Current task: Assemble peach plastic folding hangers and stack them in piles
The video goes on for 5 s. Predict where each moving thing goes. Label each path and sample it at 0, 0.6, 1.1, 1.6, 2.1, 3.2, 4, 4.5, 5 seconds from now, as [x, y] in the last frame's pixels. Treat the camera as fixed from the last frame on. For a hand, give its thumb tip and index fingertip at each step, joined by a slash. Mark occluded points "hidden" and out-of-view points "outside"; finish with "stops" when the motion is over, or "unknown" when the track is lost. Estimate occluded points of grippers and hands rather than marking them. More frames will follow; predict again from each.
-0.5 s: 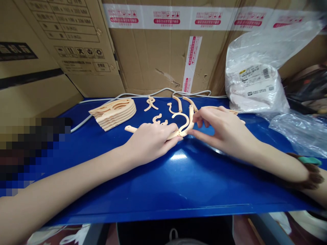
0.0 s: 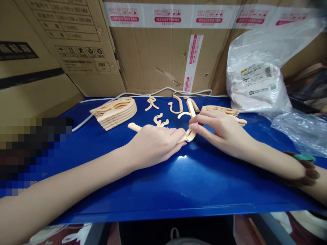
peach plastic folding hanger with hook: [189, 132] [202, 134] [203, 131] [203, 130] [201, 133] [200, 132] [203, 127] [205, 123] [203, 122]
small curved peach plastic hanger clip: [157, 120] [157, 120] [157, 120] [157, 120] [157, 120] hidden [161, 123] [159, 134] [169, 134]
left hand: [185, 142]/[177, 140] [187, 149]/[176, 147] [188, 145]/[178, 142] [182, 136]/[180, 135] [179, 136]/[181, 136] [170, 126]/[166, 121] [166, 122]/[168, 122] [165, 114]/[172, 105] [175, 132]/[181, 120]
right hand: [191, 127]/[190, 130] [204, 123]/[200, 125] [205, 122]/[201, 129] [206, 121]/[200, 126] [205, 124]/[200, 128] [192, 145]/[191, 146] [191, 143]/[187, 139] [190, 137]/[195, 139] [193, 138]/[194, 140]

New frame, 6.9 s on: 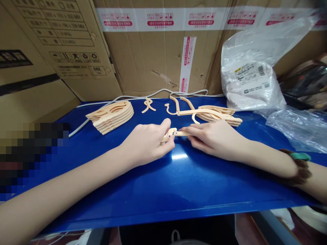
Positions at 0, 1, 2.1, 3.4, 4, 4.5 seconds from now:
peach plastic folding hanger with hook: [198, 120] [196, 119] [195, 120] [195, 126] [194, 126] [189, 122]
small curved peach plastic hanger clip: [169, 135] [172, 132] [174, 136] [174, 140] hidden hidden
left hand: [171, 137]/[165, 137] [172, 134]/[168, 137] [175, 140]/[170, 135] [176, 142]/[167, 145] [177, 145]/[168, 145] [175, 139]/[167, 140]
right hand: [189, 137]/[182, 132] [187, 137]/[181, 133] [185, 141]/[181, 136] [184, 143]/[184, 144] [186, 143]/[182, 143] [188, 136]/[184, 133]

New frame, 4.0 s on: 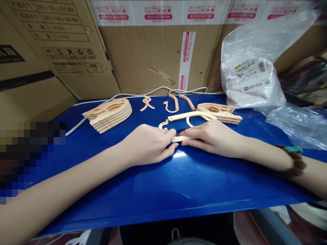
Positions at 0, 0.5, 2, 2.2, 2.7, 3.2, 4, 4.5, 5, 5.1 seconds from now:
peach plastic folding hanger with hook: [193, 124] [187, 120] [199, 133] [198, 132] [195, 132] [195, 132] [193, 132] [184, 140] [181, 143] [177, 144]
small curved peach plastic hanger clip: hidden hidden [178, 128] [178, 128] [180, 129] [180, 129] [174, 136] [174, 137] [171, 140] [168, 139]
left hand: [176, 144]/[167, 144] [174, 138]/[165, 138] [166, 142]/[171, 148] [163, 136]/[170, 140] [162, 136]/[167, 138] [170, 142]/[169, 135] [168, 138]/[168, 135] [165, 134]/[167, 130] [171, 139]/[160, 138] [172, 139]/[159, 135]
right hand: [184, 142]/[181, 142] [186, 134]/[182, 131] [195, 124]/[191, 125] [195, 124]/[192, 125] [195, 123]/[195, 121] [193, 124]/[192, 120] [192, 128]/[190, 121] [188, 141]/[185, 135] [183, 148]/[183, 144] [183, 153]/[179, 147]

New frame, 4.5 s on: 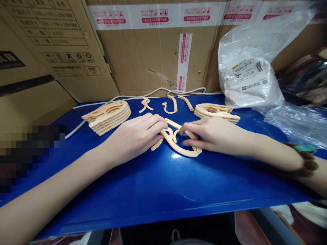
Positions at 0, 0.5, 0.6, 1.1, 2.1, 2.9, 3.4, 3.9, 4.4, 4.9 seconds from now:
peach plastic folding hanger with hook: [182, 141] [179, 145] [174, 146] [158, 133] [156, 137] [156, 135] [158, 134] [160, 133] stops
small curved peach plastic hanger clip: [171, 138] [168, 141] [165, 141] [159, 122] [161, 127] [163, 126] hidden hidden hidden hidden
small curved peach plastic hanger clip: [159, 142] [159, 142] [159, 142] [159, 142] [187, 130] [184, 123] [183, 128] [184, 134] [184, 137] [183, 138]
left hand: [163, 135]/[165, 131] [168, 140]/[158, 139] [170, 140]/[157, 137] [161, 127]/[156, 120] [155, 130]/[156, 131] [167, 138]/[167, 130] [171, 139]/[166, 142] [171, 139]/[166, 143] [171, 142]/[171, 143] [170, 142]/[172, 144]
right hand: [186, 142]/[182, 136] [180, 149]/[181, 146] [179, 154]/[177, 148] [177, 166]/[157, 140] [185, 134]/[187, 130] [186, 125]/[185, 126] [183, 129]/[190, 137] [182, 132]/[186, 145] [177, 139]/[183, 147] [181, 141]/[189, 141]

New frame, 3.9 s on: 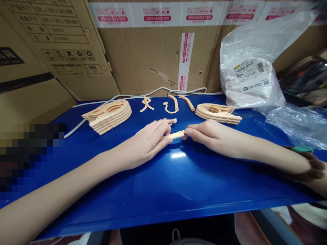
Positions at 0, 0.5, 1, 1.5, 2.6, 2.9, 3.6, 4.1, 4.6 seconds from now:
left hand: [173, 139]/[168, 143] [173, 142]/[173, 143] [173, 142]/[174, 144] [173, 145]/[176, 145] stops
right hand: [185, 132]/[189, 145] [180, 139]/[186, 147] [183, 140]/[191, 141] [183, 142]/[196, 144] [184, 141]/[196, 144] [182, 140]/[200, 145] [183, 141]/[196, 147] [183, 141]/[198, 147] [184, 142]/[194, 146]

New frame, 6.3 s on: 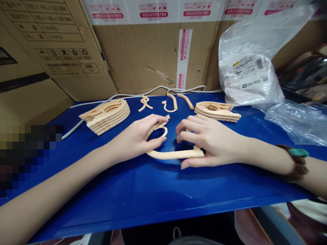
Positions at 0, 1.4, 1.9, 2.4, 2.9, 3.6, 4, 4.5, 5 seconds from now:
peach plastic folding hanger with hook: [161, 142] [163, 140] [165, 142] [168, 142] [168, 146] [176, 143] [177, 142] [182, 144] [179, 137]
small curved peach plastic hanger clip: hidden [162, 123] [166, 126] [173, 129] [160, 137] [167, 143] [176, 151] [195, 148] [188, 131]
small curved peach plastic hanger clip: [197, 149] [178, 142] [177, 142] [180, 141] [175, 144] [184, 136] [166, 140] [177, 153] [187, 142]
left hand: [166, 138]/[170, 122] [168, 140]/[169, 133] [167, 144]/[173, 136] [171, 144]/[180, 137] [155, 131]/[171, 130] [165, 149]/[174, 129] [166, 139]/[169, 129] [169, 150]/[178, 129] [170, 144]/[170, 122]
right hand: [181, 170]/[180, 144] [185, 148]/[169, 145] [184, 147]/[171, 142] [182, 146]/[172, 145] [185, 135]/[177, 135] [181, 156]/[172, 129] [189, 134]/[176, 119] [180, 137]/[179, 124] [185, 152]/[173, 122]

